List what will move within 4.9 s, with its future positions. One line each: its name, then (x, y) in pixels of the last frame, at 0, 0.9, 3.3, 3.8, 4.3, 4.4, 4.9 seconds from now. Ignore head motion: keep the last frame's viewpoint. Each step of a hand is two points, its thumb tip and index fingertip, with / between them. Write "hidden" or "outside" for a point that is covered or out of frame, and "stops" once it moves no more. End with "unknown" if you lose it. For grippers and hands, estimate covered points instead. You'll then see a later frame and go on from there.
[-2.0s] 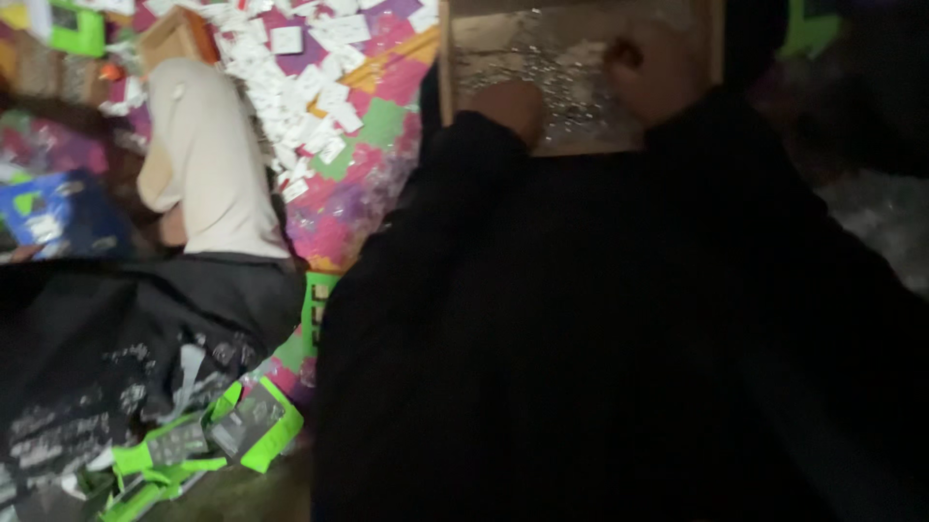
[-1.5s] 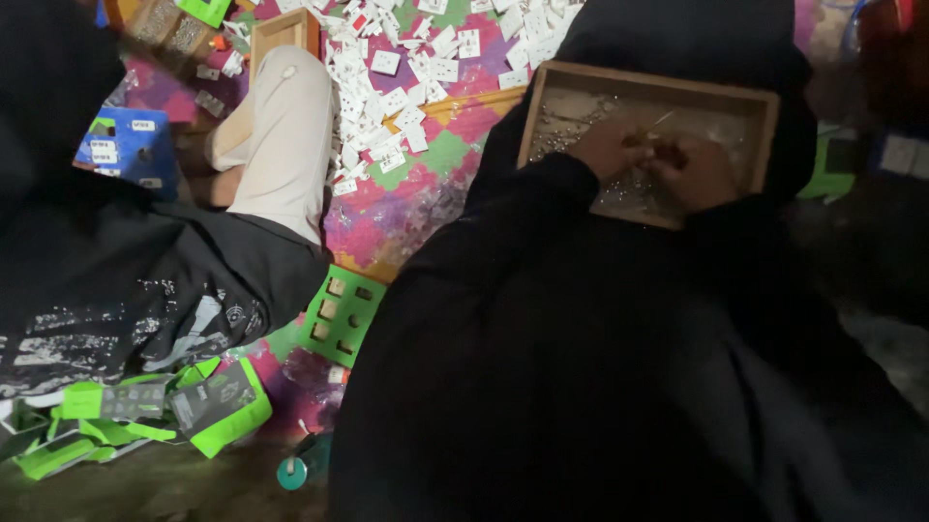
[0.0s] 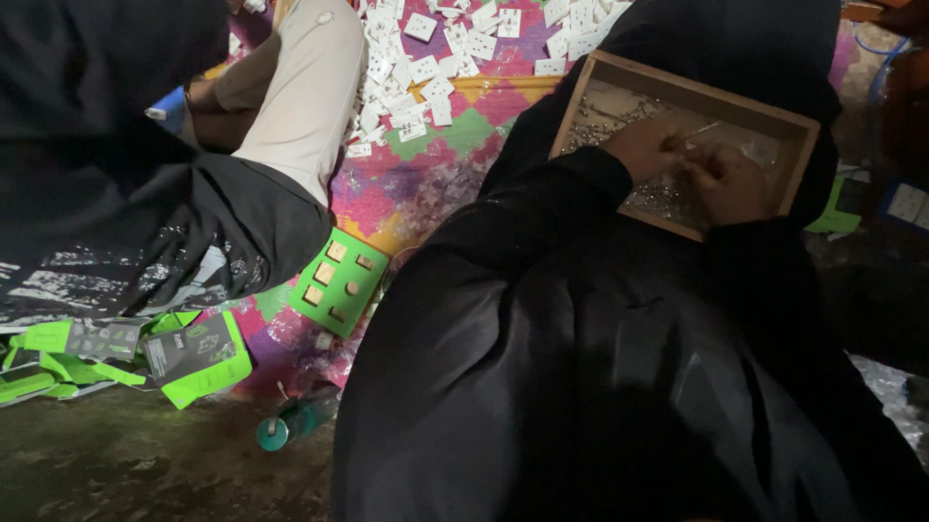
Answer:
right hand: (690, 163)/(692, 159) (690, 161)/(697, 158) (699, 177)/(687, 181) (681, 165)/(671, 172) (691, 157)/(680, 166) (702, 155)/(689, 163) (689, 171)/(689, 180)

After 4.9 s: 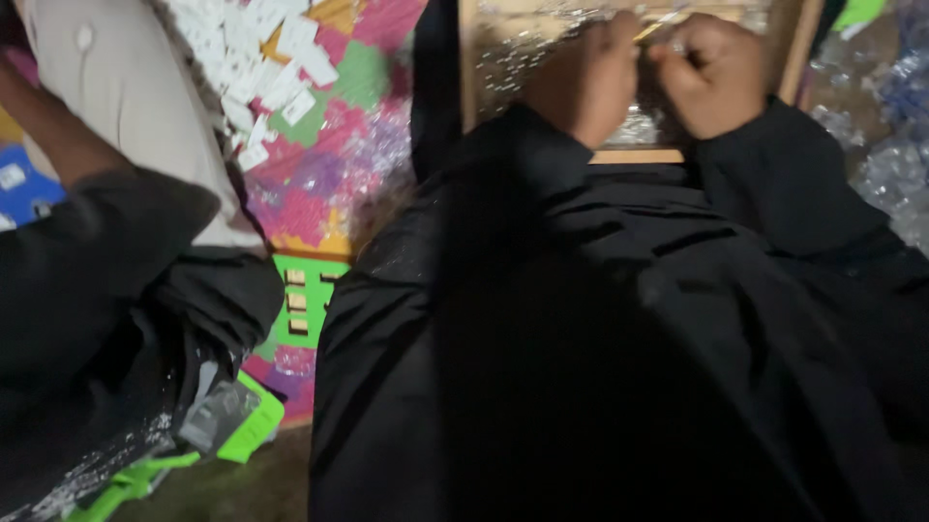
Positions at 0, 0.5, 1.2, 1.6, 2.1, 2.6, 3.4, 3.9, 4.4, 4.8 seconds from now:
small yellow screwdriver: (646, 30) (660, 39) (654, 51) (664, 47) (673, 53) (636, 33) (645, 54) (369, 18) (632, 82) outside
left hand: (628, 49)/(623, 23) (646, 57)/(639, 40) (664, 76)/(653, 64) (680, 63)/(670, 64) (665, 65)/(662, 50) (647, 53)/(638, 52) (657, 67)/(646, 79) (380, 36)/(364, 37) (646, 131)/(645, 89) outside
right hand: (672, 53)/(675, 65) (682, 96)/(692, 95) (667, 81)/(670, 82) (677, 60)/(670, 68) (670, 69)/(669, 86) (683, 59)/(687, 60) (675, 90)/(677, 75) (713, 41)/(716, 34) (758, 26)/(782, 5) (739, 30)/(731, 44)

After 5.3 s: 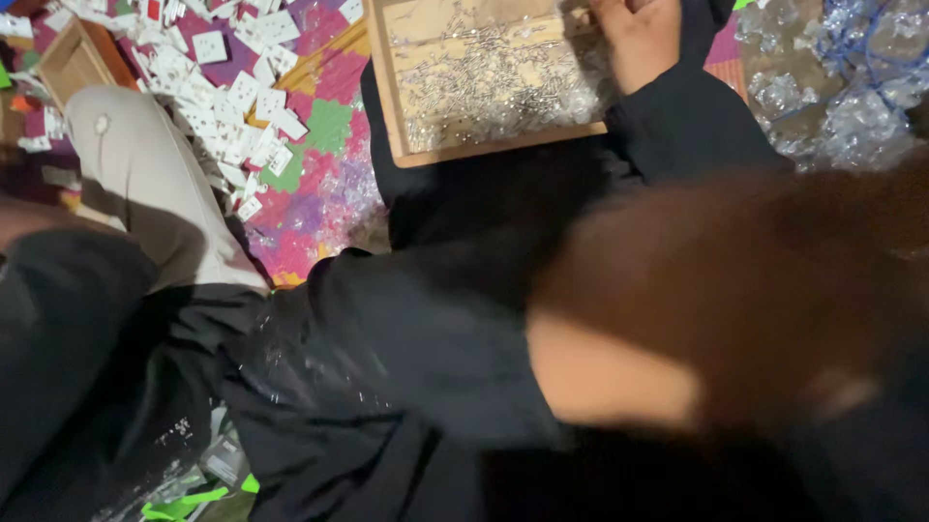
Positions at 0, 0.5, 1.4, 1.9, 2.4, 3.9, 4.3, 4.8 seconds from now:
small yellow screwdriver: (654, 185) (570, 54) (507, 16) (500, 19) (500, 13) (514, 30) (524, 38) (541, 33)
small clear plastic screw packet: hidden hidden (535, 37) (541, 38) (520, 26) (541, 29) (545, 38) (560, 18)
left hand: (820, 331)/(893, 290) (567, 84)/(560, 69) (532, 37)/(536, 38) (542, 39)/(528, 21) (521, 22)/(528, 22) (536, 45)/(528, 34) (532, 47)/(526, 45) (534, 49)/(536, 30)
right hand: outside/(587, 1) outside (546, 45)/(551, 40) (550, 42)/(560, 40) (563, 22)/(558, 16) (543, 40)/(549, 34) (549, 48)/(551, 47) outside/(568, 6)

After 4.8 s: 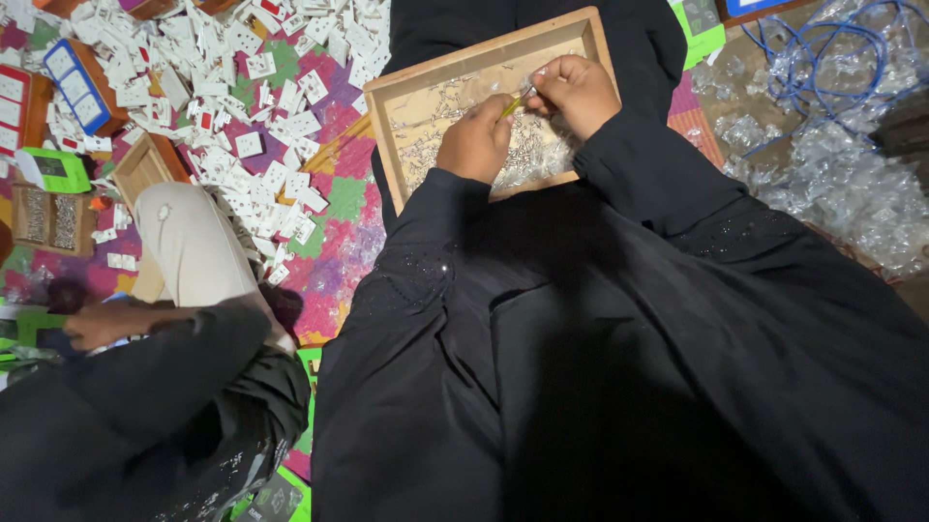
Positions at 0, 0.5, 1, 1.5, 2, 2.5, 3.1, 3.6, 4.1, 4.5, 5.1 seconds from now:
small clear plastic screw packet: (528, 90) (525, 96) (518, 96) (516, 98) (517, 103) (522, 88) (511, 105) (516, 95) hidden hidden hidden
left hand: (509, 116)/(509, 101) (509, 114)/(510, 106) (505, 116)/(506, 108) (505, 112)/(510, 99) (506, 115)/(510, 105) (513, 99)/(513, 85) (509, 109)/(506, 109) (506, 101)/(497, 100) (478, 85)/(472, 84) (521, 109)/(518, 100) (515, 114)/(509, 116)
right hand: (534, 73)/(534, 80) (529, 78)/(529, 86) (522, 92)/(521, 90) (516, 91)/(511, 94) (509, 94)/(503, 98) (516, 62)/(505, 55) (504, 100)/(498, 91) (511, 90)/(515, 98) (501, 150)/(513, 150) (509, 117)/(517, 122) (518, 107)/(518, 109)

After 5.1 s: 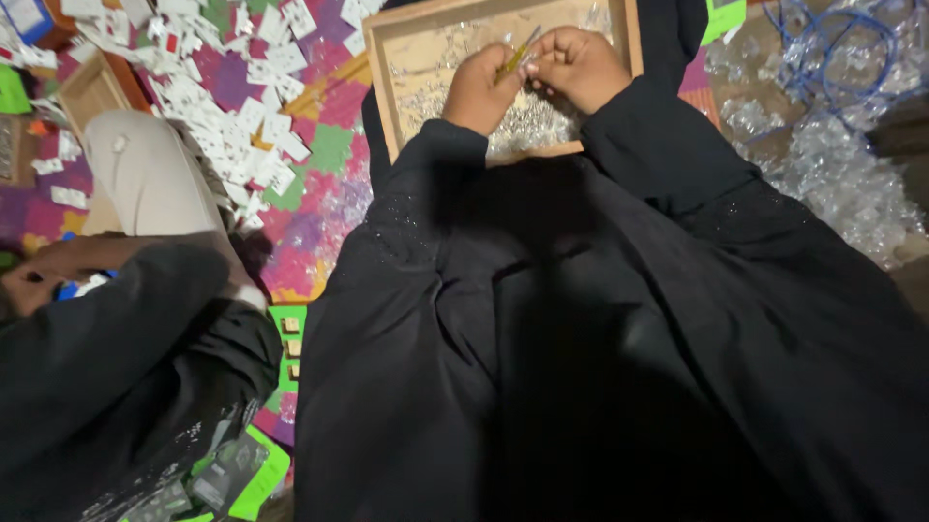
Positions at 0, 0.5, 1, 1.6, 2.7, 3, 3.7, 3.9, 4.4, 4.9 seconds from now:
small yellow screwdriver: (515, 57) (478, 43) (493, 50) (506, 56) (505, 47) (494, 43) (357, 38) (405, 41) (512, 48) (486, 31)
left hand: (525, 68)/(518, 70) (484, 51)/(480, 36) (513, 59)/(511, 51) (514, 69)/(514, 66) (519, 64)/(526, 56) (508, 56)/(514, 46) (362, 51)/(361, 32) (313, 86)/(307, 71) (494, 63)/(494, 53) (492, 47)/(492, 48)
right hand: (529, 60)/(529, 62) (529, 72)/(540, 78) (530, 70)/(537, 73) (539, 72)/(537, 72) (522, 73)/(532, 75) (535, 62)/(533, 64) (548, 44)/(548, 48) (545, 47)/(545, 49) (565, 26)/(565, 22) (559, 29)/(559, 22)

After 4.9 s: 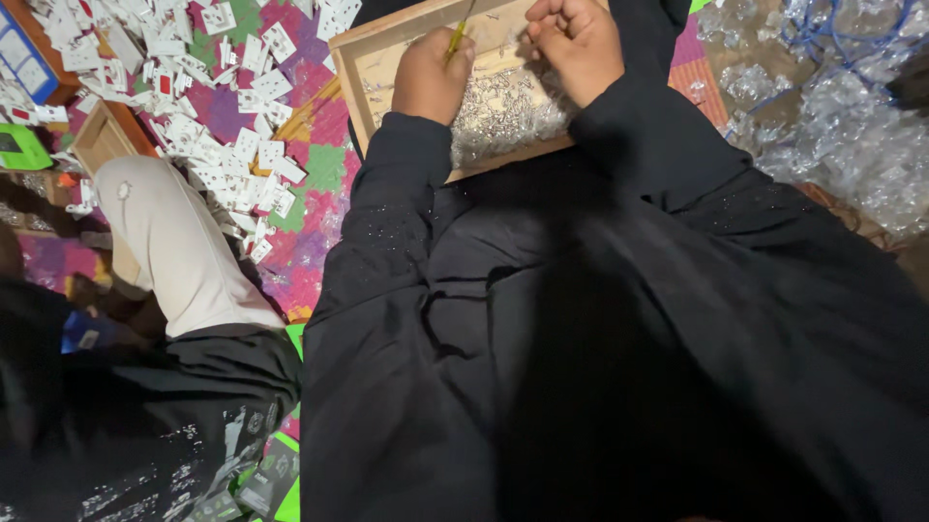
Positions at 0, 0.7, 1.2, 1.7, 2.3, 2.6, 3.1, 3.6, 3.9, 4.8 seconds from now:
small yellow screwdriver: (457, 36) (340, 42) (413, 29) (501, 37) (457, 39) (464, 30) (495, 59) (526, 87) (511, 80) (464, 57)
left hand: (465, 52)/(466, 53) (349, 52)/(342, 36) (407, 48)/(398, 38) (479, 39)/(481, 27) (430, 52)/(437, 39) (438, 41)/(441, 32) (286, 146)/(272, 139) (501, 100)/(512, 90) (536, 72)/(530, 60) (479, 57)/(470, 54)
right hand: (531, 25)/(530, 18) (546, 11)/outside outside outside outside outside (558, 11)/(550, 26) (568, 16)/(569, 10) (553, 15)/outside (490, 56)/(493, 60)

